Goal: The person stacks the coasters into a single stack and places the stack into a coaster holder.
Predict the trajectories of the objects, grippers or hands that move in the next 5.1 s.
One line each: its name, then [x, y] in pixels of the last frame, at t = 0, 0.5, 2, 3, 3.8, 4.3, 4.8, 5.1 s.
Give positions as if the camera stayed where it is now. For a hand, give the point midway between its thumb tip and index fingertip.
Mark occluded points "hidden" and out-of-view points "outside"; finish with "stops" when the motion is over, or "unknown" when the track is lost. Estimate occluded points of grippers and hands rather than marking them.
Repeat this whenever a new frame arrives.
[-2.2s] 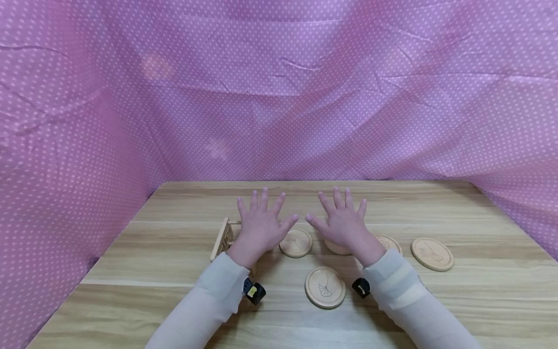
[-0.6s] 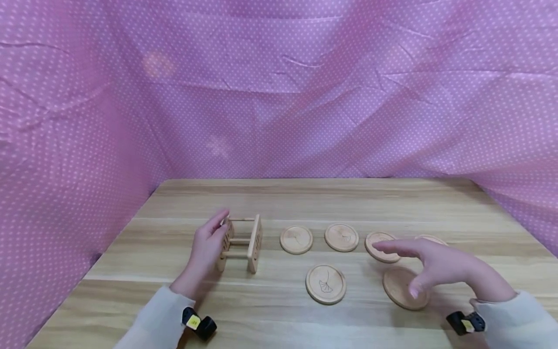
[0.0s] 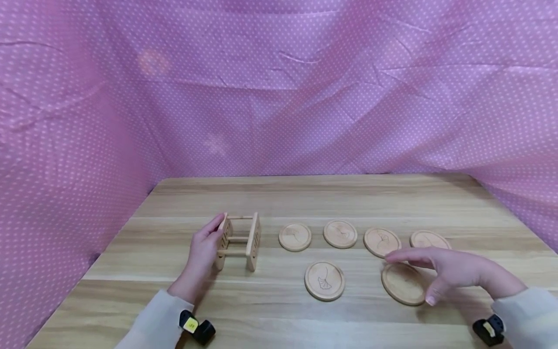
round wooden coaster: [405, 284] [405, 284] [402, 282] [384, 266] [365, 232] [348, 226] [341, 227] [341, 229]
right hand: [402, 279] [403, 282] [397, 281] [379, 265] [360, 231] [345, 224] [339, 224] [338, 227]

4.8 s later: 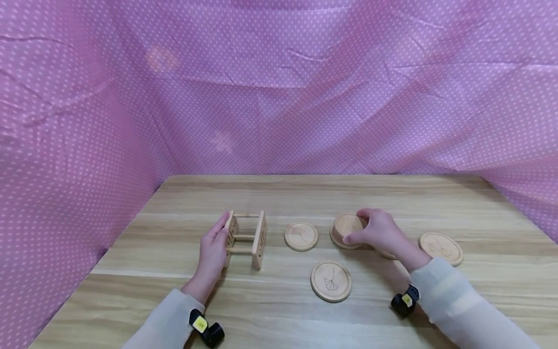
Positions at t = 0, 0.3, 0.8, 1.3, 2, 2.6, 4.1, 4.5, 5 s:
right hand: [346, 225] [346, 227] [345, 229] [342, 231] [343, 223] [333, 226] [330, 273] [329, 279] [330, 279]

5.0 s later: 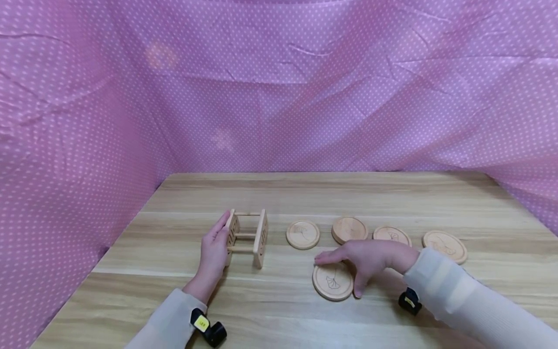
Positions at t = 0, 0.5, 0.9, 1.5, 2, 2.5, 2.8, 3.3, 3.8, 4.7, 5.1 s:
round wooden coaster: [333, 279] [333, 279] [334, 283] [334, 273] [336, 264] [338, 241] [344, 229] [350, 226] stops
right hand: [331, 278] [331, 279] [331, 281] [332, 274] [334, 266] [334, 242] [339, 230] [346, 224] [346, 225] [345, 225] [342, 220]

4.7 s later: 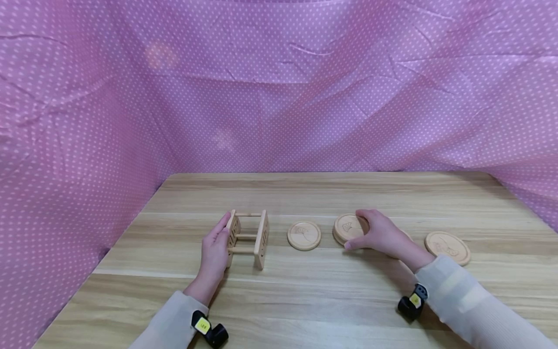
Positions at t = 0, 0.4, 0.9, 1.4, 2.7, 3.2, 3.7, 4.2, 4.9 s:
right hand: [347, 226] [344, 221] [332, 219] [314, 221] [295, 230] [297, 234] stops

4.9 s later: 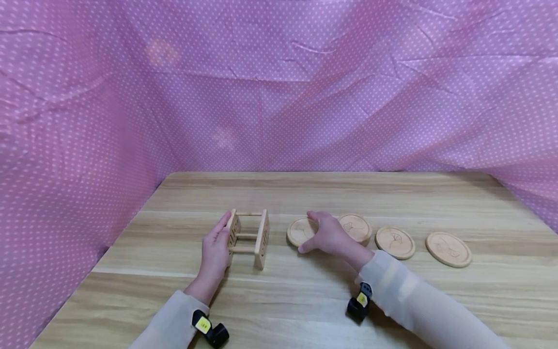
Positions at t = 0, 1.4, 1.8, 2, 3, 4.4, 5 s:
round wooden coaster: [303, 232] [322, 222] [335, 221] [342, 221] [352, 223] stops
right hand: [300, 230] [318, 221] [330, 218] [336, 217] [347, 220] [349, 217] unknown

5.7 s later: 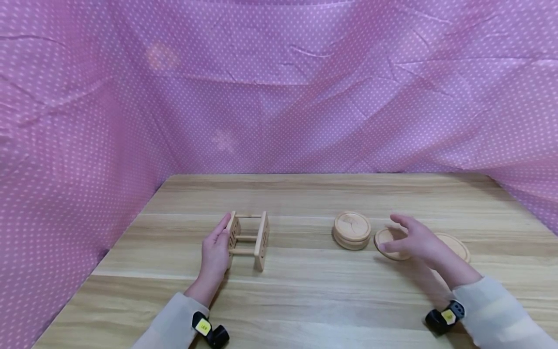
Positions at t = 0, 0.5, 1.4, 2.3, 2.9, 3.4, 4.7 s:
round wooden coaster: [393, 243] [393, 243] [394, 243] [392, 241] [391, 236] [387, 229] [355, 222]
right hand: [380, 231] [383, 237] [383, 241] [382, 238] [381, 235] [378, 226] [349, 219]

